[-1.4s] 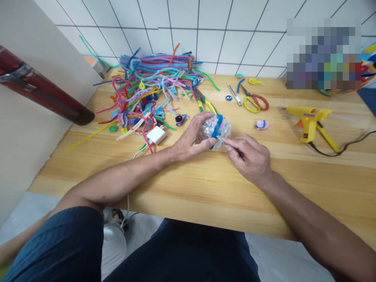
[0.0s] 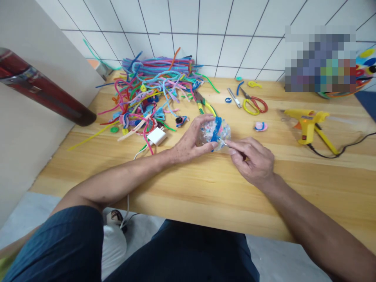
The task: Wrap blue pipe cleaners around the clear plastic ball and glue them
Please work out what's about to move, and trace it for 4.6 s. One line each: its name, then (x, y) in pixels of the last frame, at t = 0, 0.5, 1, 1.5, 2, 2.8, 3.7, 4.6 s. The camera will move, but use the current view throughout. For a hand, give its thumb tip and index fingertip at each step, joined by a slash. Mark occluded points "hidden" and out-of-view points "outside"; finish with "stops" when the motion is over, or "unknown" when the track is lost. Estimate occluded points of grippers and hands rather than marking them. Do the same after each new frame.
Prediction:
small silver scissors: (227, 145) (225, 145) (225, 145) (225, 145) (225, 145) (227, 146) (243, 143) (244, 148)
right hand: (231, 148)/(222, 143) (231, 147)/(219, 142) (232, 149)/(220, 142) (231, 149)/(219, 142) (231, 149)/(219, 142) (231, 148)/(221, 145) (240, 133)/(237, 130) (241, 133)/(243, 142)

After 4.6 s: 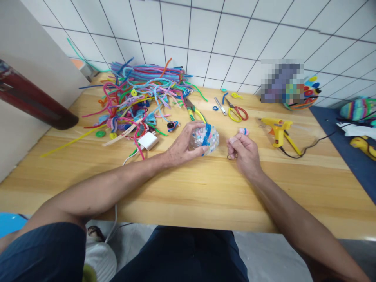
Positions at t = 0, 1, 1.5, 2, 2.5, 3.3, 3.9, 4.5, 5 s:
small silver scissors: (230, 150) (224, 140) (220, 151) (220, 153) (216, 148) (215, 144) (223, 148) (220, 142) (227, 147)
left hand: (206, 150)/(205, 127) (207, 150)/(206, 127) (206, 150)/(205, 126) (206, 150)/(206, 126) (210, 154)/(209, 129) stops
right hand: (227, 137)/(229, 145) (225, 142)/(220, 142) (220, 152)/(218, 154) (220, 153)/(219, 155) (216, 145)/(214, 148) (217, 150)/(209, 145) (215, 144)/(216, 146) (217, 143)/(222, 137) (232, 135)/(236, 143)

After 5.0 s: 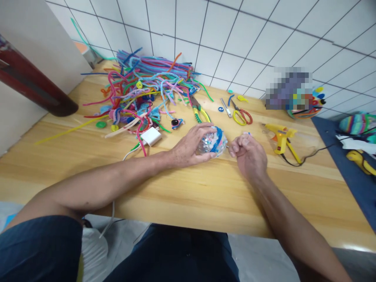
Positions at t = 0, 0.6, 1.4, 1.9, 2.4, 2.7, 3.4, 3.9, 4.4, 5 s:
yellow hot glue gun: (281, 136) (281, 136) (281, 136) (281, 136) (287, 121) (257, 152) (253, 155) stops
left hand: (213, 156)/(218, 132) (214, 156)/(219, 132) (212, 156)/(217, 131) (212, 154)/(214, 125) (212, 154)/(215, 124) stops
right hand: (239, 138)/(242, 147) (231, 146)/(231, 141) (237, 136)/(236, 151) (279, 145)/(286, 149) (271, 129)/(272, 133) (241, 148)/(247, 147) (239, 153)/(246, 150) (243, 155)/(246, 150) stops

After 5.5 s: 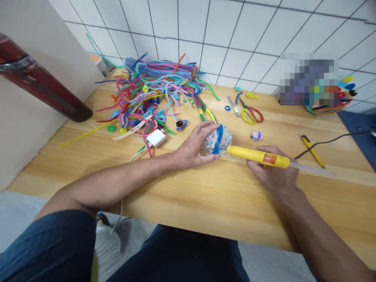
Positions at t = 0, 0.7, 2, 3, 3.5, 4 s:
yellow hot glue gun: (259, 157) (260, 157) (262, 156) (286, 139) (295, 133) (296, 134)

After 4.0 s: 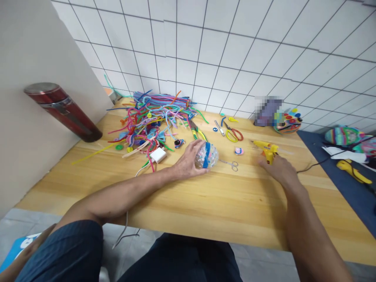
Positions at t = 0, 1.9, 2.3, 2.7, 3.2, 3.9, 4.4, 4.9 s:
clear plastic ball with blue pipe cleaner band: (207, 155) (223, 156) (192, 149) (205, 153) (207, 151) (201, 157) stops
yellow hot glue gun: (268, 150) (269, 150) (265, 149) (263, 148) (253, 141) (251, 145) (249, 144) (246, 147)
left hand: (208, 172)/(206, 142) outside (191, 158)/(176, 137) (209, 167)/(199, 142) (212, 168)/(201, 135) (200, 183)/(197, 183) stops
right hand: (259, 160)/(268, 161) (264, 159)/(268, 165) (258, 158)/(263, 160) (257, 154)/(262, 154) (247, 148)/(246, 151) (247, 151)/(251, 152) (245, 151)/(248, 150) (242, 151)/(246, 152)

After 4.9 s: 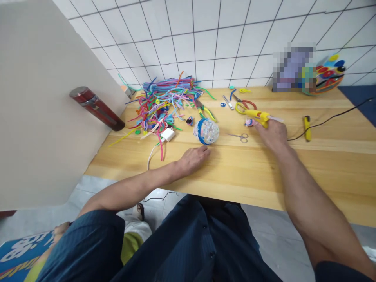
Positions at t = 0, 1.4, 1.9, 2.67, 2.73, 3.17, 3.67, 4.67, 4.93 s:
yellow hot glue gun: (259, 117) (271, 114) (275, 110) (273, 108) (274, 108) (291, 106) (287, 106) (279, 126) (283, 125)
small pink and blue pipe cleaner ornament: (249, 122) (249, 122) (259, 112) stops
left hand: (206, 155)/(205, 157) (208, 142)/(198, 114) (209, 141)/(200, 115) (193, 153)/(191, 157) (195, 154)/(193, 158) (244, 116)/(242, 117) (241, 110)/(241, 113) (214, 141)/(208, 116) (214, 142)/(207, 116)
right hand: (253, 122)/(261, 123) (261, 122)/(268, 130) (265, 112)/(265, 115) (262, 113)/(262, 116) (263, 113)/(263, 115) (279, 111)/(277, 113) (274, 111)/(273, 114) (270, 132)/(284, 135) (271, 131)/(280, 134)

